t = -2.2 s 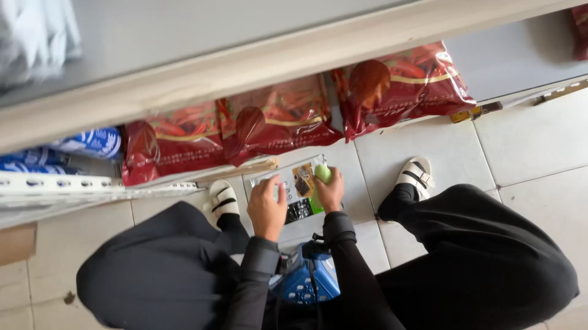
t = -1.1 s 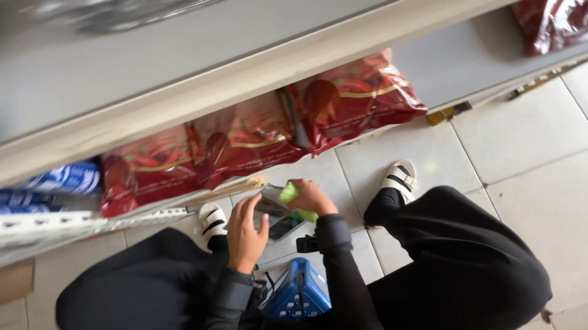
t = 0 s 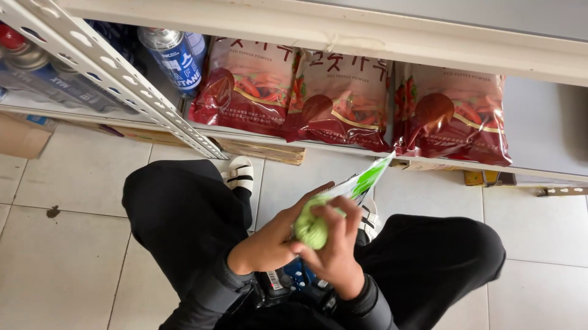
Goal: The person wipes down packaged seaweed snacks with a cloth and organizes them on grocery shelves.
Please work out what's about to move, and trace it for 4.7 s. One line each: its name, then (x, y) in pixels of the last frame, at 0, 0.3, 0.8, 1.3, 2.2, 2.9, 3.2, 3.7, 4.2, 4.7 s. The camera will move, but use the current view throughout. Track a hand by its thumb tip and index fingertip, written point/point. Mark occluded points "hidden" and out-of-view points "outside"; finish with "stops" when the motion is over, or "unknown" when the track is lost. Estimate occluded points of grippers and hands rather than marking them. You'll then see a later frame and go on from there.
green cloth: (311, 226) (346, 212) (327, 220) (290, 235) (302, 220) (339, 191) (297, 217) (300, 217) (331, 206) (358, 192)
white and green seaweed packet: (335, 197) (329, 208) (328, 199) (334, 204) (357, 191) (326, 192) (336, 191) (334, 192) (337, 187) (322, 198)
left hand: (304, 239)/(330, 185) (295, 239)/(321, 197) (285, 238)/(312, 197) (301, 235)/(312, 200) (290, 226)/(314, 183) (285, 220)/(290, 209) (277, 231)/(275, 222) (278, 226)/(280, 218) (283, 226)/(296, 197) (276, 236)/(284, 206)
right hand: (301, 228)/(326, 204) (331, 208)/(350, 195) (307, 214)/(329, 205) (285, 229)/(303, 213) (282, 228)/(304, 208) (323, 180)/(350, 173) (278, 210)/(303, 202) (277, 210)/(305, 203) (300, 204)/(337, 188) (334, 193)/(357, 169)

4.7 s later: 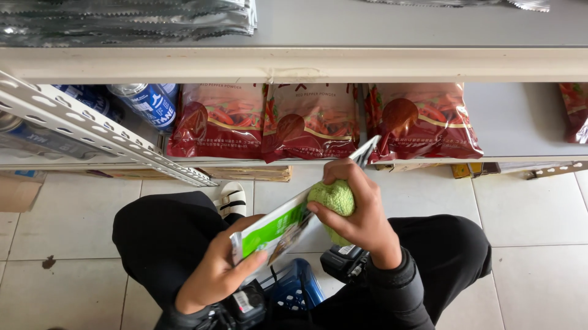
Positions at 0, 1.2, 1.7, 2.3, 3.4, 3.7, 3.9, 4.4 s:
green cloth: (333, 202) (330, 205) (383, 170) (419, 215) (313, 290) (322, 218) (282, 220) (283, 211)
white and green seaweed packet: (303, 211) (313, 210) (311, 217) (328, 185) (298, 185) (304, 187) (321, 187) (307, 187)
left hand: (263, 255)/(269, 224) (274, 242)/(283, 207) (268, 254)/(281, 220) (223, 202)/(215, 179) (241, 224)/(242, 200) (264, 235)/(272, 218) (277, 248)/(289, 218) (250, 237)/(277, 208)
right hand: (311, 206)/(328, 180) (301, 202)/(328, 186) (369, 154)/(387, 150) (418, 188)/(432, 183) (306, 324)/(292, 283) (306, 219)/(340, 191) (275, 221)/(298, 196) (265, 220)/(272, 191)

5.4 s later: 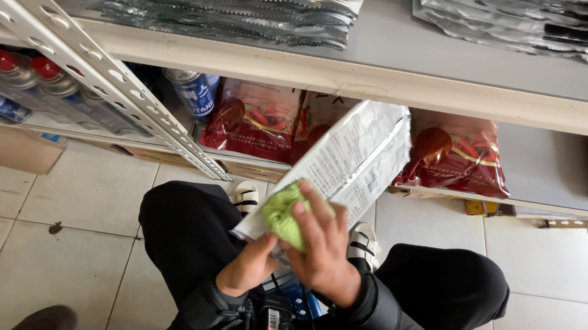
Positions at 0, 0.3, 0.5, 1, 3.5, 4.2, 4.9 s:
green cloth: (291, 214) (329, 183) (290, 220) (409, 167) (364, 114) hidden hidden
white and green seaweed packet: (331, 179) (321, 199) (335, 184) (305, 208) (252, 231) (400, 280) (467, 68)
left hand: (270, 234)/(293, 213) (270, 228)/(302, 213) (262, 228)/(292, 211) (226, 213)/(261, 200) outside/(190, 295) outside outside
right hand: (288, 227)/(313, 198) (327, 197)/(345, 166) (292, 226)/(304, 204) (425, 158)/(420, 125) (357, 129)/(355, 117) outside/(517, 135) outside

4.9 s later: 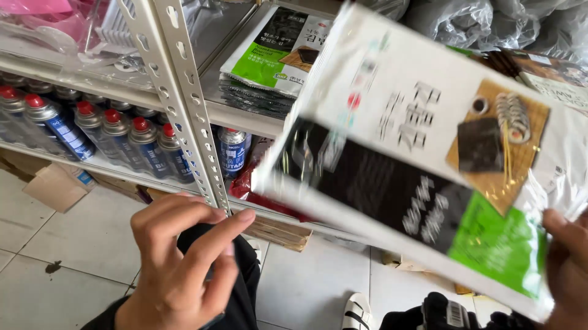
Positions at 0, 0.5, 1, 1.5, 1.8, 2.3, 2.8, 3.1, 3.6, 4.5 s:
white and green seaweed packet: (432, 156) (432, 113) (362, 95) (332, 90) (312, 78) (301, 67) (300, 64) (303, 60) (309, 51) (309, 51)
left hand: (225, 241)/(249, 219) (375, 215)/(392, 189) (288, 136)/(294, 121) (250, 93)/(255, 93) (239, 85)/(256, 78) (227, 87)/(228, 78) (227, 81)/(224, 81) (227, 89)/(224, 82) (241, 119)/(223, 69) (241, 117)/(232, 94)
right hand: (576, 231)/(565, 216) (452, 211)/(466, 192) (495, 148)/(466, 137) (430, 133)/(437, 116) (402, 135)/(407, 120) (377, 121)/(387, 109) (359, 121)/(373, 109) (352, 125)/(373, 117) (355, 153)/(375, 117) (360, 145)/(378, 116)

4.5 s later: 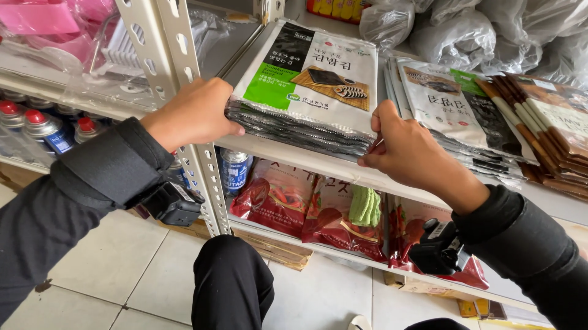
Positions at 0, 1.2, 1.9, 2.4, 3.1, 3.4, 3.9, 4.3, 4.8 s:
bundle of seaweed packets: (452, 112) (452, 112) (452, 112) (449, 115) (443, 206) (436, 227) (347, 283) (320, 314) (321, 325)
left hand: (241, 133)/(232, 110) (332, 262)/(322, 244) (336, 272)/(327, 256) (344, 254)/(333, 242) (384, 225)/(381, 186) (367, 245)/(367, 208) (327, 269)/(342, 243) (310, 298)/(329, 286) (308, 304)/(326, 298)
right hand: (363, 160)/(381, 131) (421, 171)/(438, 105) (404, 142)/(390, 131) (406, 149)/(399, 140) (349, 291)/(350, 280) (386, 311)/(370, 268) (465, 245)/(473, 226) (438, 234)/(445, 220) (404, 235)/(407, 223)

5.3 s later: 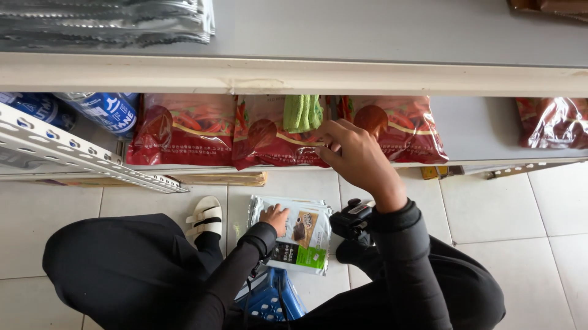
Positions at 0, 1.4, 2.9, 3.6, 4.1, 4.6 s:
left hand: (281, 223)/(288, 211) (267, 219)/(261, 198) (265, 228)/(263, 218) (270, 230)/(264, 217) (276, 225)/(266, 215) (276, 228)/(267, 220)
right hand: (318, 150)/(321, 138) (294, 131)/(295, 99) stops

